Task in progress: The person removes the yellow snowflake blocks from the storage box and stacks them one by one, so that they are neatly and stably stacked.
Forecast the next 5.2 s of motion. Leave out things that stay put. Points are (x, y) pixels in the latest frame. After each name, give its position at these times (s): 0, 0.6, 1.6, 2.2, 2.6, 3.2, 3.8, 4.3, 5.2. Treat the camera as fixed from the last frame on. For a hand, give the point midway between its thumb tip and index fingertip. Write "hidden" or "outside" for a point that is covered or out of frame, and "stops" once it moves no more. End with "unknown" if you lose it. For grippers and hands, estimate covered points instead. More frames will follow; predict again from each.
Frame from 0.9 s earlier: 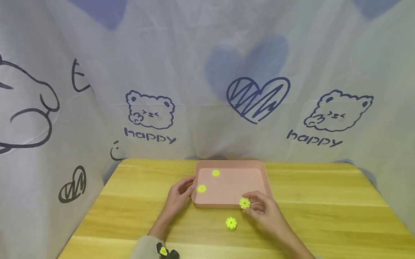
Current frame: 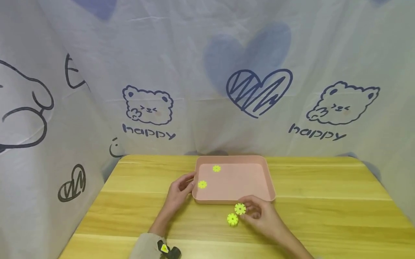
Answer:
yellow snowflake block: (240, 209) (236, 215) (233, 217) stops
yellow snowflake block: (217, 168) (217, 168) (217, 168) (217, 168) (217, 168) (217, 168) (217, 168) (217, 169) (226, 170)
right hand: (236, 204) (232, 211) (229, 215) (229, 215) (229, 214) (228, 183) (217, 164) (214, 168) (223, 167)

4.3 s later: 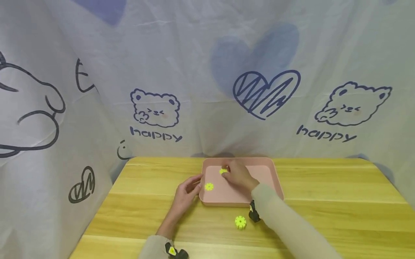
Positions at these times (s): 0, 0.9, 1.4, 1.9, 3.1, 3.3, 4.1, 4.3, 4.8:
yellow snowflake block: (224, 171) (233, 172) (241, 175) (246, 183) (249, 207) (248, 210) (242, 218) stops
right hand: (221, 170) (230, 169) (237, 171) (242, 179) (244, 204) (243, 207) (239, 214) stops

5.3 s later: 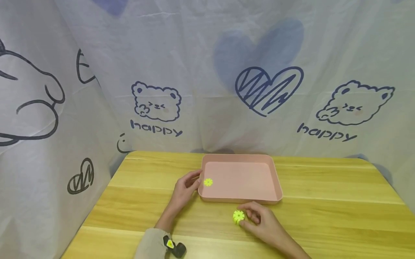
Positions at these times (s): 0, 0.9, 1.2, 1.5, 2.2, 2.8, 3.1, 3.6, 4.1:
right hand: (235, 211) (235, 212) (235, 212) (235, 212) (235, 212) (235, 212) (236, 202) (219, 178) (208, 177)

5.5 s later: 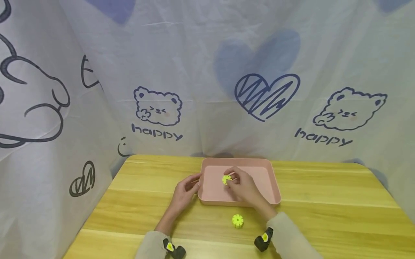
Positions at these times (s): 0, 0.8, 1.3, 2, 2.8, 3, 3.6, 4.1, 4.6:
yellow snowflake block: (227, 179) (239, 186) (243, 191) (243, 203) (241, 214) (240, 216) stops
right hand: (224, 176) (236, 181) (238, 188) (239, 199) (237, 210) (235, 211) (235, 213) stops

